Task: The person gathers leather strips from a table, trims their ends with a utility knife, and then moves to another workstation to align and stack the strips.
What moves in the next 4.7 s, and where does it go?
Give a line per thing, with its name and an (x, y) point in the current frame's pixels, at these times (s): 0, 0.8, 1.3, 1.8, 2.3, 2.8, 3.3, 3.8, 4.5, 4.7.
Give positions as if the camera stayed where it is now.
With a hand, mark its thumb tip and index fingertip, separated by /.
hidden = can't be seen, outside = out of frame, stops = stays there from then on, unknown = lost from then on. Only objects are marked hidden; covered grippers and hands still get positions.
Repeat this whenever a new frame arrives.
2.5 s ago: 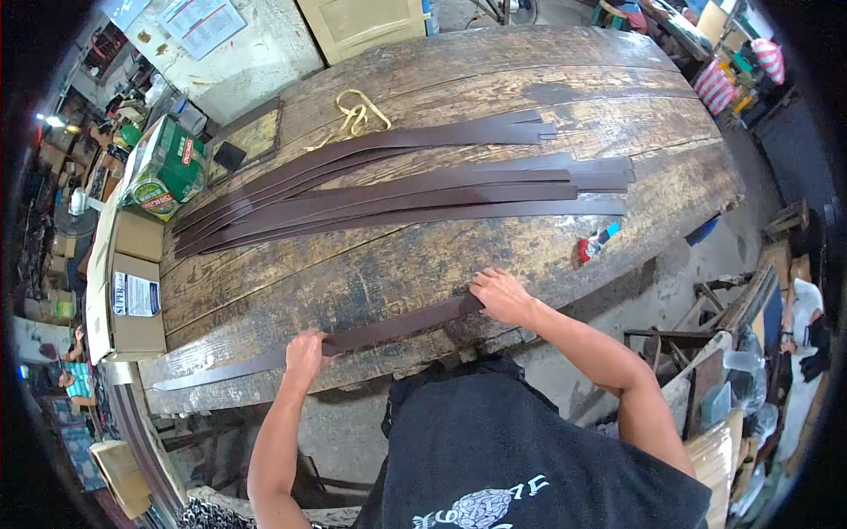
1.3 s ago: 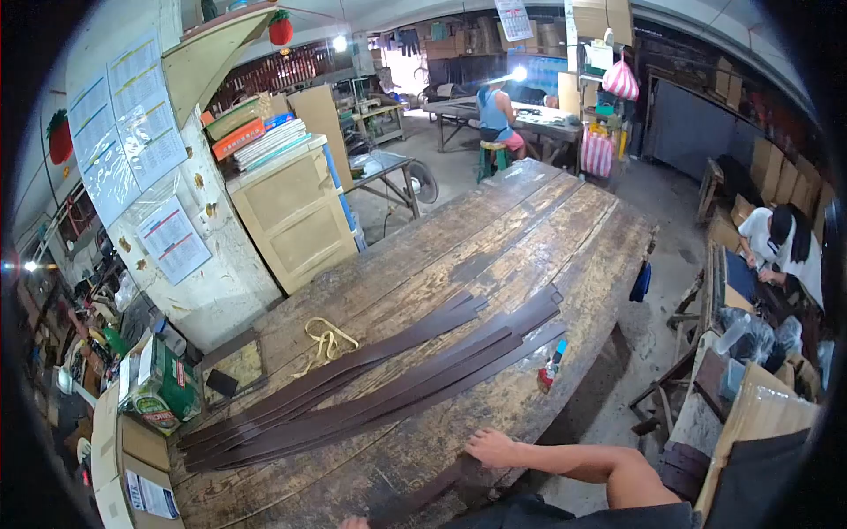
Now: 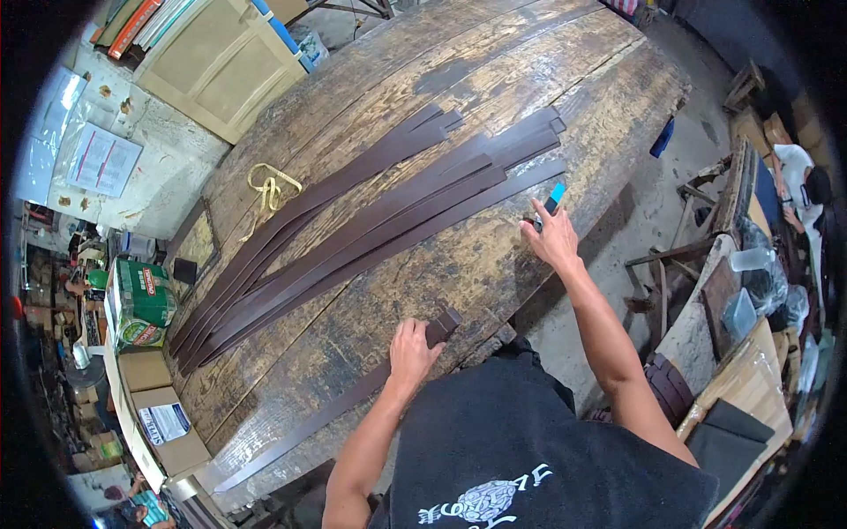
stack of brown leather strips: (337, 407) (335, 405) (331, 403) (330, 399) stops
blue and red utility knife: (547, 209) (545, 244) (489, 317) (460, 341) (451, 343) (443, 338) (437, 332) (451, 343) (460, 350) (459, 349)
right hand: (524, 226)/(536, 200) (546, 256)/(555, 248) (502, 339)/(503, 316) (476, 365)/(468, 337) (463, 368)/(456, 340) (446, 354)/(446, 338) (442, 346)/(441, 331) (461, 366)/(455, 341) stops

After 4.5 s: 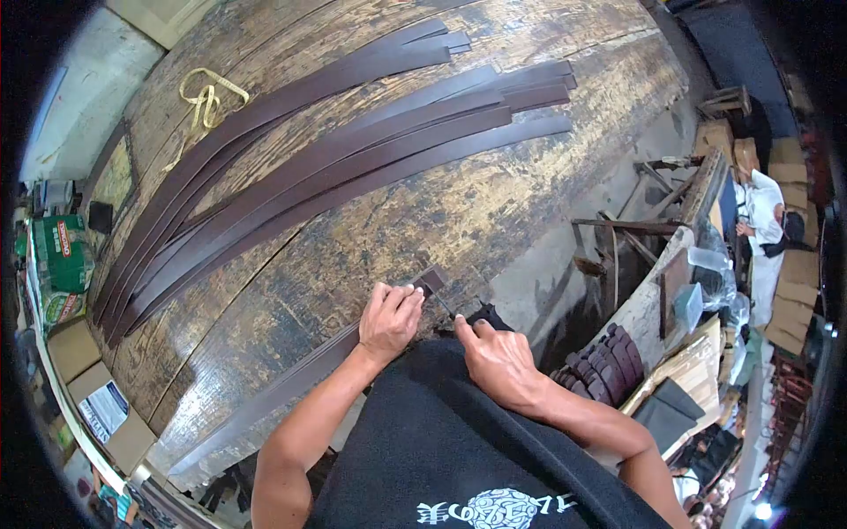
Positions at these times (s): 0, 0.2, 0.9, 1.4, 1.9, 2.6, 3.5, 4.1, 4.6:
blue and red utility knife: (461, 324) (458, 322) (459, 317) (459, 321) (455, 321) (454, 317) (451, 311) stops
right hand: (473, 351)/(463, 319) (467, 348)/(459, 318) (470, 343)/(461, 314) (470, 346)/(462, 318) (469, 358)/(461, 319) (463, 347)/(461, 321) (461, 337)/(453, 304) (455, 329)/(452, 307) (456, 336)/(448, 299)

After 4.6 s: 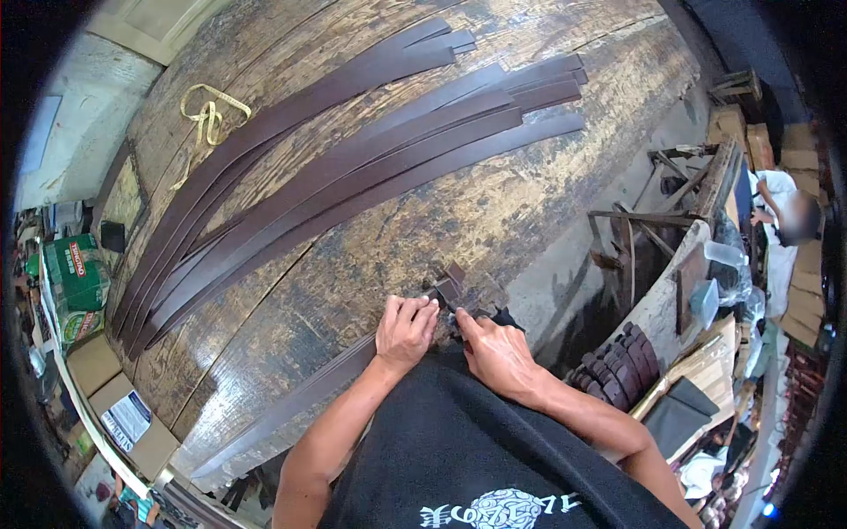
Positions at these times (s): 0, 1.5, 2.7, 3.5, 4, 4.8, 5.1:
stack of brown leather strips: (315, 386) (326, 397) (322, 391) (328, 398) (339, 406) stops
blue and red utility knife: (462, 320) (478, 337) (463, 321) (465, 328) (473, 327) (472, 330) (483, 327)
right hand: (471, 347)/(462, 311) (496, 371)/(489, 340) (480, 346)/(476, 323) (480, 363)/(474, 335) (493, 355)/(487, 329) (489, 358)/(487, 335) (496, 357)/(497, 340)

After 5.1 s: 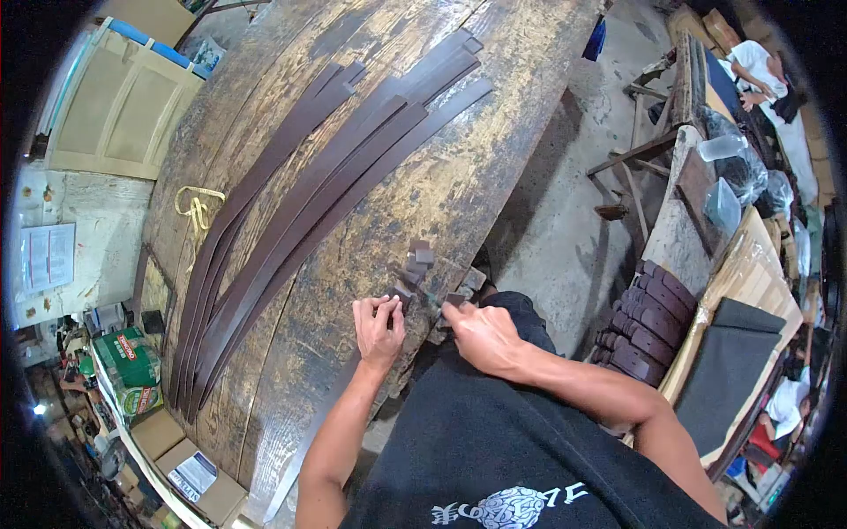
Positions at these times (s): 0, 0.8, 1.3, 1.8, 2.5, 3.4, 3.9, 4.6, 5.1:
stack of brown leather strips: (327, 403) (328, 420) (317, 436) (310, 463) (305, 460) (293, 481) (298, 469) (295, 483) (296, 484)
single brown leather strip: hidden hidden (320, 412) (290, 469) (290, 469) (290, 469) (271, 487) outside outside
blue and red utility knife: (446, 308) (420, 183) stops
left hand: (397, 306)/(395, 299) (390, 312)/(387, 307) (393, 396)/(389, 396) (363, 425)/(360, 424) (338, 425)/(347, 420) (303, 434)/(312, 425) (355, 445)/(360, 436) (347, 437)/(353, 424) (309, 427)/(315, 411)
right hand: (457, 332)/(453, 315) (454, 183)/(432, 171) (400, 318)/(380, 301) (411, 332)/(398, 319) (403, 375)/(384, 360) (346, 387)/(322, 377) (338, 389)/(308, 375) (357, 393)/(330, 380) (353, 405)/(331, 389)

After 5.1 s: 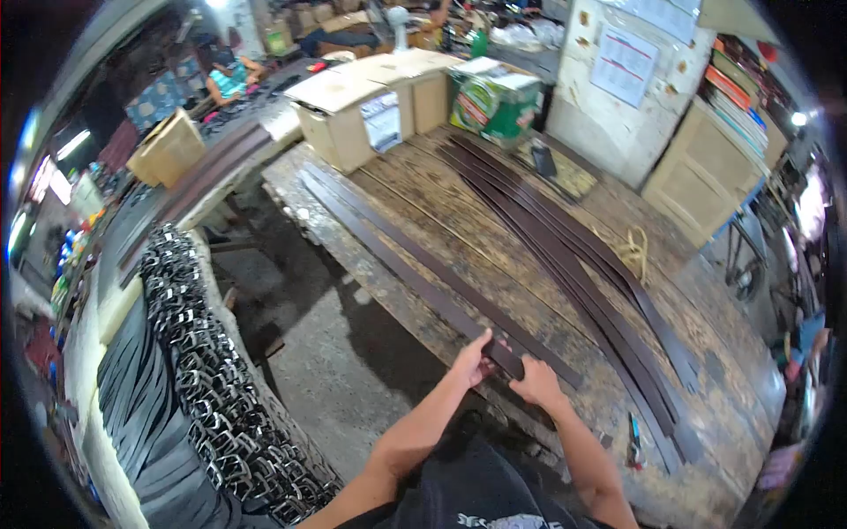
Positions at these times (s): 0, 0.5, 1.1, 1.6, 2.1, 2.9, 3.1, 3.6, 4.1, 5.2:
stack of brown leather strips: (404, 274) (415, 281) (438, 315) (487, 371) (217, 241) (143, 191) (137, 176) (152, 194) (165, 204) (167, 212)
left hand: (486, 328)/(495, 337) (489, 331)/(495, 337) (399, 268)/(412, 273) (313, 231)/(326, 229) (104, 191)/(118, 181) unknown
right hand: (511, 384)/(524, 364) (520, 393)/(539, 379) (551, 425)/(574, 413) (619, 464)/(628, 452) (475, 338)/(468, 316) (238, 81)/(227, 69) (228, 77)/(216, 67) (223, 112)/(218, 107) (230, 136)/(228, 130) (241, 147)/(240, 142)

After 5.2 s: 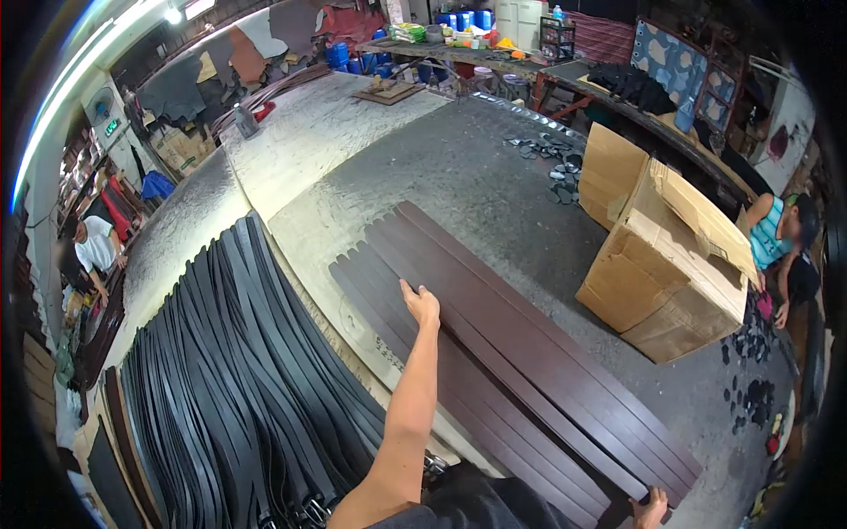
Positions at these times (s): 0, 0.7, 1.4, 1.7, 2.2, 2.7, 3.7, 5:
stack of brown leather strips: (503, 370) (548, 414) (587, 443) (593, 442) (605, 454) (612, 461) (573, 423) (505, 369)
left hand: (421, 286)/(401, 281) (490, 355)/(467, 346) (573, 423)/(566, 429) (600, 448)/(577, 450) (634, 495)/(625, 497) (636, 502)/(638, 501) (578, 439)/(574, 442) (471, 319)/(439, 320)
right hand: (632, 501)/(648, 488) (635, 503)/(651, 490) (678, 513)/(671, 513) (679, 505)/(668, 503) (681, 511)/(671, 503) (680, 511)/(668, 504) (671, 508)/(666, 504) (674, 506)/(673, 504)

